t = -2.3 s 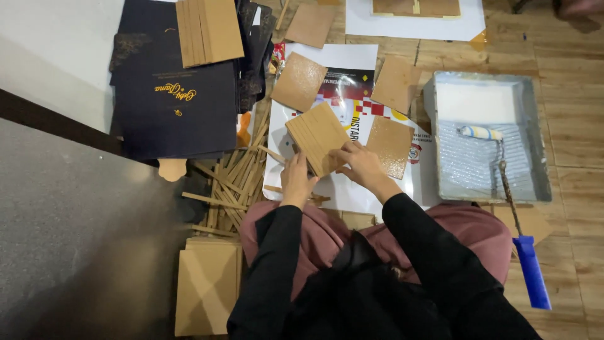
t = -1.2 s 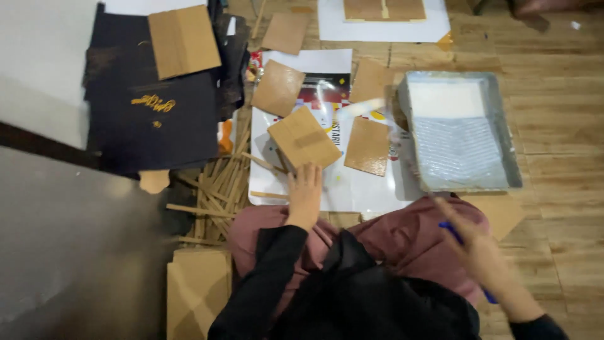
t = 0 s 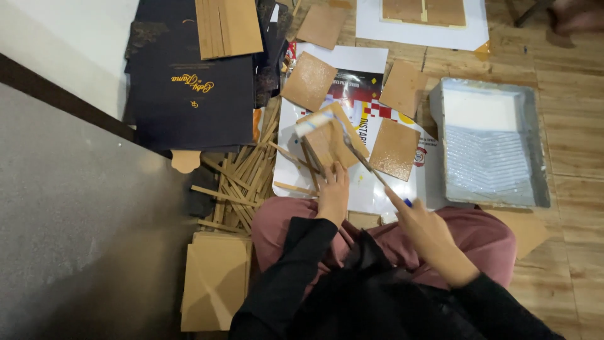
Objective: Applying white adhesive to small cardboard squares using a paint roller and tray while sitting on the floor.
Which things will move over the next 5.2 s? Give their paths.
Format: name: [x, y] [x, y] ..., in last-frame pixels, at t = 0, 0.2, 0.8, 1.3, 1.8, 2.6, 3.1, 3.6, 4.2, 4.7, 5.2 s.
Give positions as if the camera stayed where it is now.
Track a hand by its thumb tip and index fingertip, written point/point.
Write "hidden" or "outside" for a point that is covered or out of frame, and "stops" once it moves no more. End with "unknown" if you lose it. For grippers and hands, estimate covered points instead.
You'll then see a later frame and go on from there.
paint roller with blue handle: [361, 159] [354, 151] [393, 201] [406, 216] [526, 206] [502, 196] [502, 196] [502, 196] [502, 196] [502, 196] [516, 201]
cardboard square with scored strips: [333, 139] [333, 139] [333, 139] [333, 139] [333, 139] [327, 139] [327, 138] [348, 107] [376, 52] [374, 61] [374, 61]
left hand: [338, 192]/[341, 165] [338, 187]/[340, 165] [310, 169]/[300, 158] [301, 166]/[294, 157] [303, 157]/[304, 156] [302, 156]/[300, 158] [299, 154]/[298, 154] [302, 147]/[302, 145] [294, 146]/[302, 144] [299, 156]/[305, 153] [319, 174]/[317, 172]
right hand: [400, 217]/[391, 186] [392, 209]/[383, 179] [453, 278]/[430, 239] [450, 288]/[442, 253] [539, 266]/[550, 247] [357, 146]/[355, 143] [365, 143]/[364, 140] [373, 127]/[374, 124] [395, 74]/[391, 73] [510, 181]/[511, 179] [517, 230]/[521, 210]

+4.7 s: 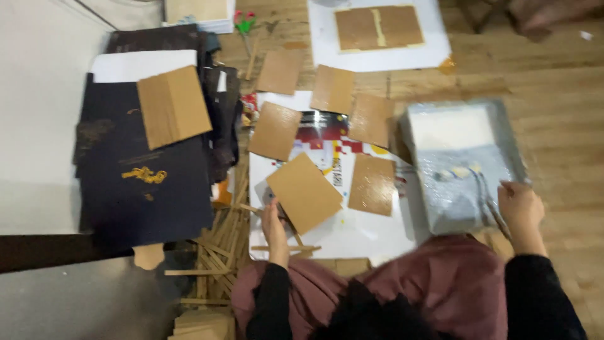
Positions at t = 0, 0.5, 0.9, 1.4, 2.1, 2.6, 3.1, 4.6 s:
paint roller with blue handle: [497, 219] [511, 219] [506, 189] [505, 210] [550, 233] [431, 208] [519, 219] [511, 206]
plain cardboard square: [275, 130] [275, 130] [275, 130] [275, 130] [275, 130] [275, 130] [275, 130] [279, 113]
left hand: [273, 207]/[280, 199] [297, 222]/[297, 217] [300, 222]/[291, 217] [298, 225]/[292, 220] [306, 227]/[304, 228] [320, 231]/[293, 211] [312, 224]/[286, 201] [262, 126]/[264, 133]
right hand: [503, 189]/[504, 185] [521, 241]/[521, 218] [515, 204]/[502, 183] [511, 238]/[504, 209] [585, 265]/[557, 230] [464, 235]/[448, 210] [537, 250]/[543, 222] [380, 257]/[368, 246]

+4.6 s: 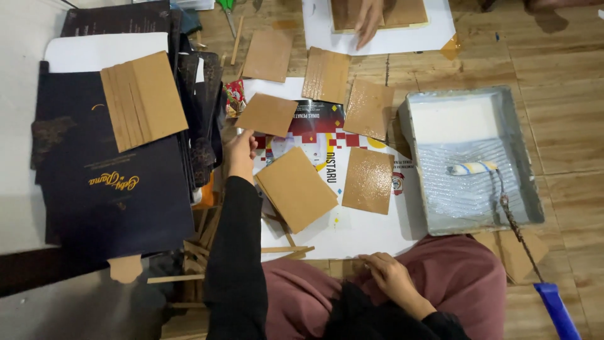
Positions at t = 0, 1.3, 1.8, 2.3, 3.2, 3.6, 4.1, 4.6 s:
paint roller with blue handle: [511, 219] [515, 219] [531, 237] [403, 235] [378, 247] [400, 258] [351, 211] [337, 204]
plain cardboard square: [267, 114] [306, 194] stops
left hand: [249, 129]/[251, 136] [319, 235]/[319, 230] [304, 239]/[303, 236] [305, 234]/[302, 232] [306, 235]/[305, 231] [306, 239]/[306, 235] [304, 234]/[305, 232] [305, 233]/[304, 231]
right hand: [374, 270]/[361, 258] [538, 274]/[537, 282] [571, 293]/[563, 268] [446, 298]/[432, 266] [426, 317]/[407, 283] [456, 336]/[437, 296] [397, 268]/[375, 239] [381, 259]/[360, 233]

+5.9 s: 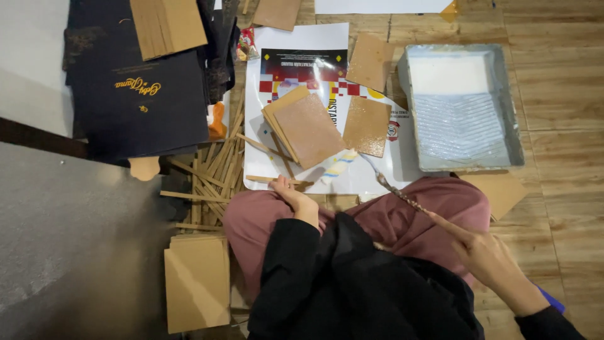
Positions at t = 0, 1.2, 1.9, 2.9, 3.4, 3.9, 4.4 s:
paint roller with blue handle: [396, 193] [503, 181] [503, 181] [500, 178] [499, 178] [513, 182] [476, 140]
plain cardboard square: [310, 131] [312, 123] [320, 41] [306, 52] stops
left hand: [273, 187]/[283, 175] [297, 161]/[300, 158] [298, 60]/[301, 61] [272, 138]/[266, 127] [286, 156]/[282, 146] [288, 158]/[281, 150] [291, 160]/[288, 158]
right hand: [456, 244]/[435, 215] [539, 214]/[571, 202] [466, 195]/[488, 174] [503, 207]/[511, 200] [497, 228]/[511, 213] [555, 229]/[540, 200] [504, 183]/[493, 156]

